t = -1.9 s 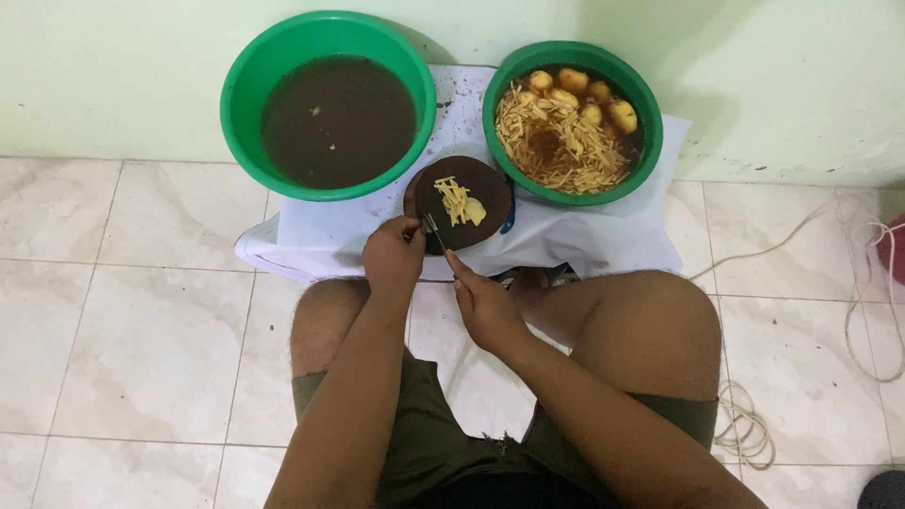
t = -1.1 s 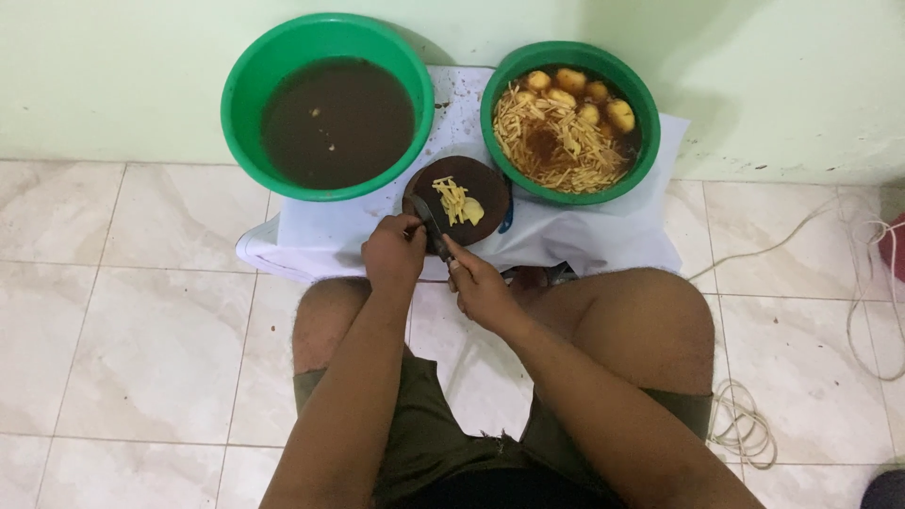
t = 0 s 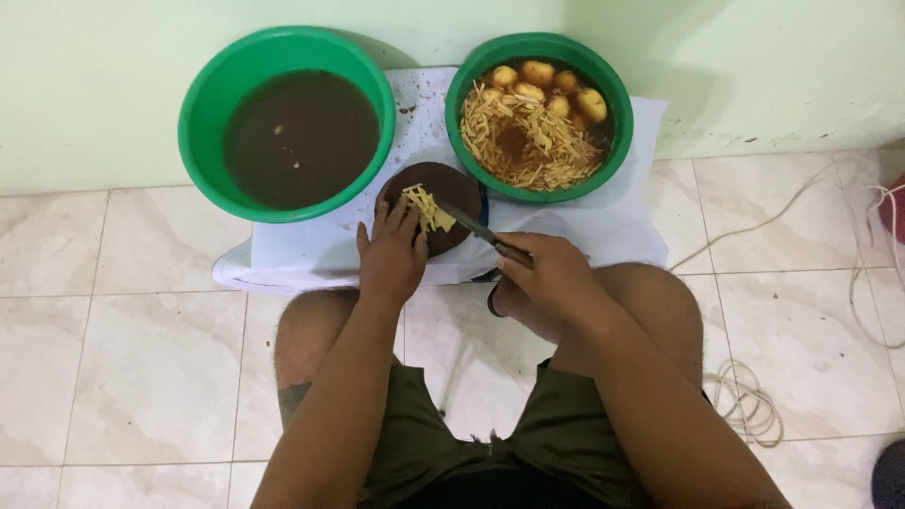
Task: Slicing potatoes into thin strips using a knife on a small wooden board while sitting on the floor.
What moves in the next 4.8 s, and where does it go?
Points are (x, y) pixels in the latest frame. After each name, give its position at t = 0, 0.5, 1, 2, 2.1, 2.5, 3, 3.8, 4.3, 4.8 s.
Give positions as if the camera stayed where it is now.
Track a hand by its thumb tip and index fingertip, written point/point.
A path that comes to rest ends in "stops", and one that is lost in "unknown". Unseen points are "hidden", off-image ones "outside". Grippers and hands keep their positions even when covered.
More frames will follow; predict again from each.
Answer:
knife with wooden handle: (482, 232) (493, 206) (472, 229) (444, 247) (436, 249) (422, 247) (424, 250) (421, 247) (419, 244) (416, 241)
thin potato slice: hidden hidden (390, 208) (402, 232) stops
left hand: (419, 236)/(415, 207) (454, 220)/(442, 212) (378, 219)/(379, 212) (394, 243)/(390, 234) stops
right hand: (503, 257)/(499, 238) (510, 233)/(507, 215) (497, 247)/(478, 257) (468, 275)/(461, 271) (461, 280)/(454, 274) (452, 288)/(433, 260) (454, 295)/(435, 265) (449, 288)/(431, 260) (446, 278)/(427, 252) (444, 277)/(425, 249)

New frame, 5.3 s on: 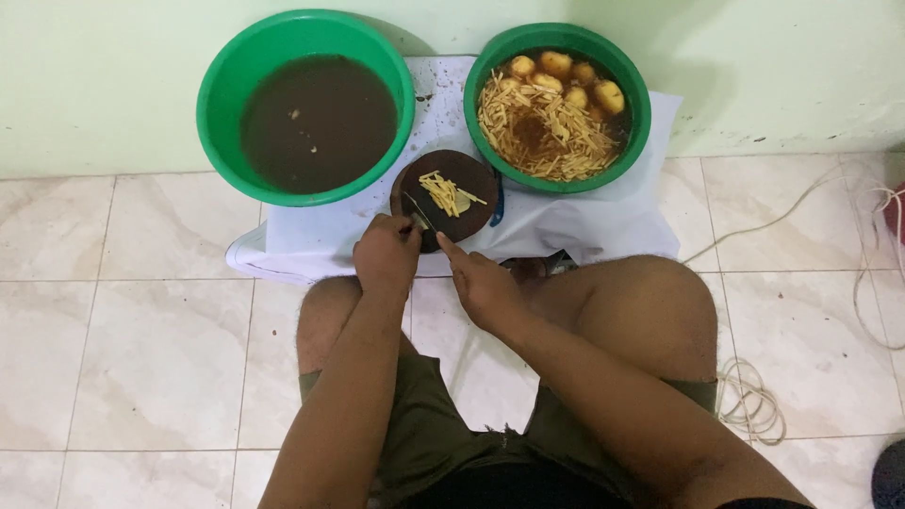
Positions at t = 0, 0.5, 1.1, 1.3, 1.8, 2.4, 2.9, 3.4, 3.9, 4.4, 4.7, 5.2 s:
knife with wooden handle: (434, 229) (431, 228) (437, 226) (435, 242) (435, 237) (458, 233) (467, 234) (536, 202) (517, 202) (499, 231) (497, 237) (472, 223)
small pile of potato strips: (443, 192) (443, 192) (443, 192) (443, 192) (443, 192) (443, 192) (443, 192) (444, 186) (462, 188) (452, 190) stops
thin potato slice: (461, 202) (461, 202) (461, 202) (461, 202) (461, 202) (461, 202) (461, 202) (460, 200) (464, 211) (468, 223) (408, 200) (409, 217)
left hand: (413, 233)/(406, 227) (413, 232)/(408, 227) (409, 232)/(405, 227) (408, 231)/(403, 224) (409, 232)/(405, 230) (414, 216)/(406, 216) (454, 233)/(440, 212) (466, 208)/(455, 198) (460, 183)/(449, 191) (459, 213)/(458, 215) (389, 205)/(398, 204) (404, 231)/(400, 224)
right hand: (460, 265)/(442, 237) (456, 260)/(437, 234) (461, 259)/(444, 230) (461, 277)/(443, 248) (460, 270)/(442, 241) (468, 253)/(461, 224) (483, 255)/(478, 232) (553, 232)/(550, 208) (533, 231)/(527, 206) (511, 248)/(504, 227) (514, 254)/(502, 234) (494, 235)/(482, 224)

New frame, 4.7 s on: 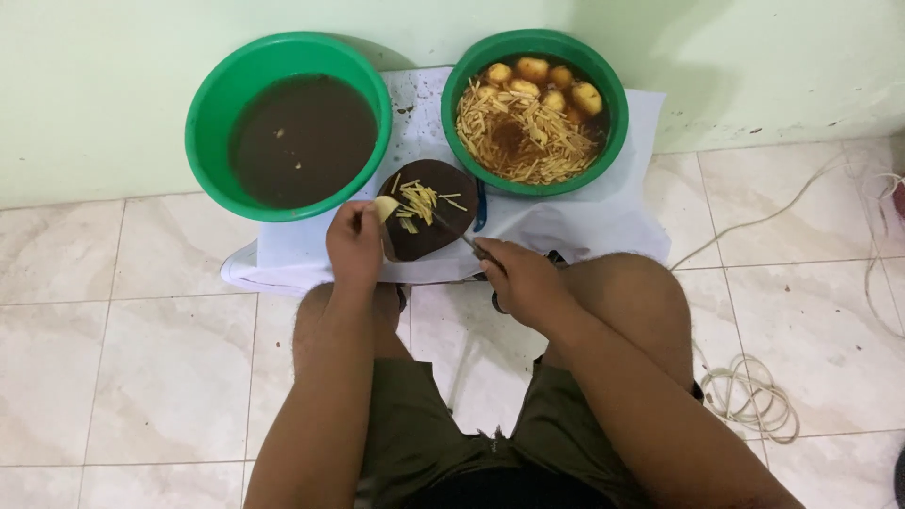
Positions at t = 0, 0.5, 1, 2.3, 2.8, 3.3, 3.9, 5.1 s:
knife with wooden handle: (468, 242) (448, 228) (450, 214) (429, 248) (423, 242) (420, 244) (418, 238) (411, 232)
thin potato slice: (385, 208) (391, 224) (405, 225) stops
left hand: (366, 213)/(376, 212) (386, 237)/(384, 231) (396, 233)/(395, 221) (403, 236)/(397, 226) stops
right hand: (483, 259)/(474, 238) (469, 239)/(459, 229) (468, 237)/(461, 215) (460, 288)/(438, 260) (451, 275)/(431, 249) (447, 278)/(428, 249) (445, 270)/(426, 246) (438, 262)/(421, 238)

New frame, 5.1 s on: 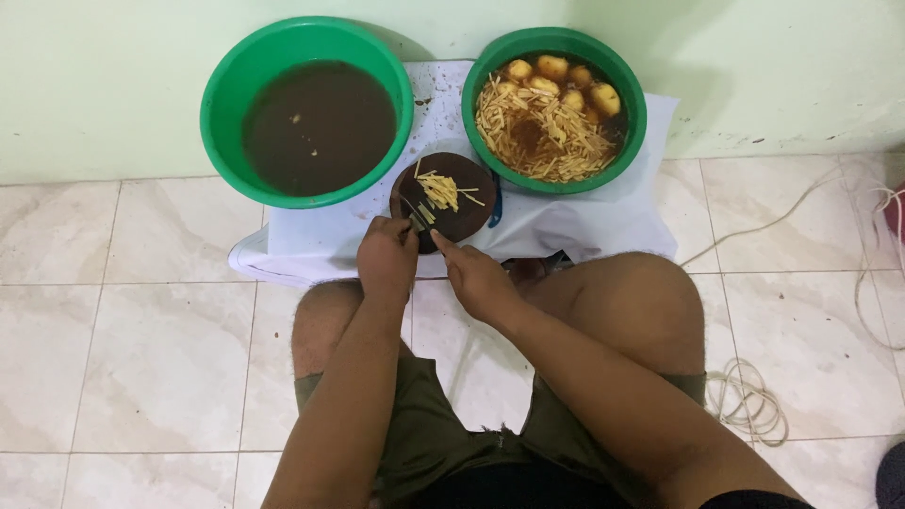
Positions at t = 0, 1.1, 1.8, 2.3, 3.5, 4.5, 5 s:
knife with wooden handle: (427, 228) (430, 228) (429, 230) (427, 232) (465, 218) (482, 178) (500, 194)
round dark wooden cutting board: (443, 201) (443, 201) (443, 201) (443, 201) (443, 201) (441, 211) (444, 221)
left hand: (411, 233)/(406, 228) (413, 233)/(408, 228) (412, 234)/(409, 229) (412, 234)/(409, 229) (426, 222)/(416, 207) (417, 245)/(387, 261) (403, 245)/(393, 263)
right hand: (454, 259)/(436, 235) (458, 260)/(438, 234) (455, 261)/(436, 236) (455, 264)/(436, 238) (484, 251)/(484, 223) (493, 206)/(495, 189) (506, 212)/(500, 205)

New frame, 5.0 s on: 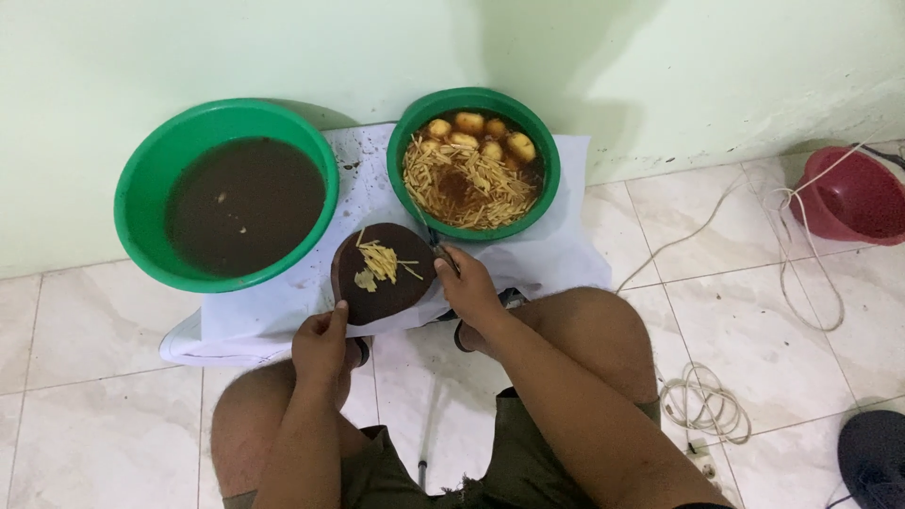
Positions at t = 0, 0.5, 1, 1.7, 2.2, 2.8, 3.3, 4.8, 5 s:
knife with wooden handle: (434, 240) (439, 227) (494, 269) (449, 276) (478, 229) (474, 239) (469, 236) (456, 235) (447, 231)
round dark wooden cutting board: (383, 273) (381, 290) (385, 281) (423, 224) (425, 229) (417, 227) (419, 229) stops
small pile of potato strips: (379, 260) (379, 260) (379, 260) (379, 260) (437, 184) (429, 186) (433, 178) stops
left hand: (343, 304)/(337, 321) (356, 311)/(352, 323) (354, 301)/(358, 312) (404, 252)/(399, 247) (403, 252)/(398, 248) (396, 252)/(391, 252) stops
right hand: (442, 259)/(437, 250) (450, 250)/(453, 242) (513, 286)/(487, 286) (475, 304)/(472, 288) (495, 250)/(488, 225) (494, 263)/(488, 238) (489, 262)/(484, 237) (480, 262)/(474, 237) (468, 256)/(464, 230)

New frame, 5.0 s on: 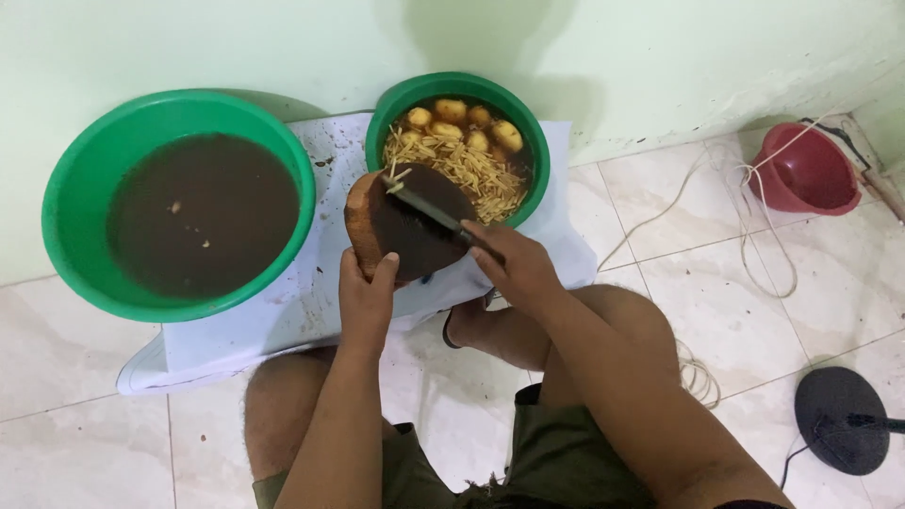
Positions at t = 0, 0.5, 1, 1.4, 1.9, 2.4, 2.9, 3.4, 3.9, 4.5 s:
knife with wooden handle: (450, 223) (484, 240) (502, 285) (487, 312) (460, 258) (552, 156) (546, 139) (537, 138) stops
round dark wooden cutting board: (410, 222) (376, 232) (357, 266) (348, 262) (355, 268) (351, 283) stops
small pile of potato strips: (451, 161) (451, 161) (451, 161) (451, 161) (451, 161) (449, 172) (454, 170) (475, 176) (483, 177) (486, 172)
left hand: (391, 253)/(384, 251) (350, 266)/(346, 259) (329, 304)/(325, 304) (320, 300)/(305, 300) (371, 318)/(331, 281) (455, 202)/(431, 161) (486, 216)/(471, 187) (492, 222)/(455, 176) (460, 203)/(462, 178) (481, 204)/(470, 170)
right hand: (475, 249)/(467, 221) (512, 249)/(490, 255) (525, 299)/(509, 300) (517, 324)/(499, 327) (494, 264)/(469, 273) (574, 182)/(547, 171) (569, 160)/(541, 153) (561, 161)/(532, 153) stops

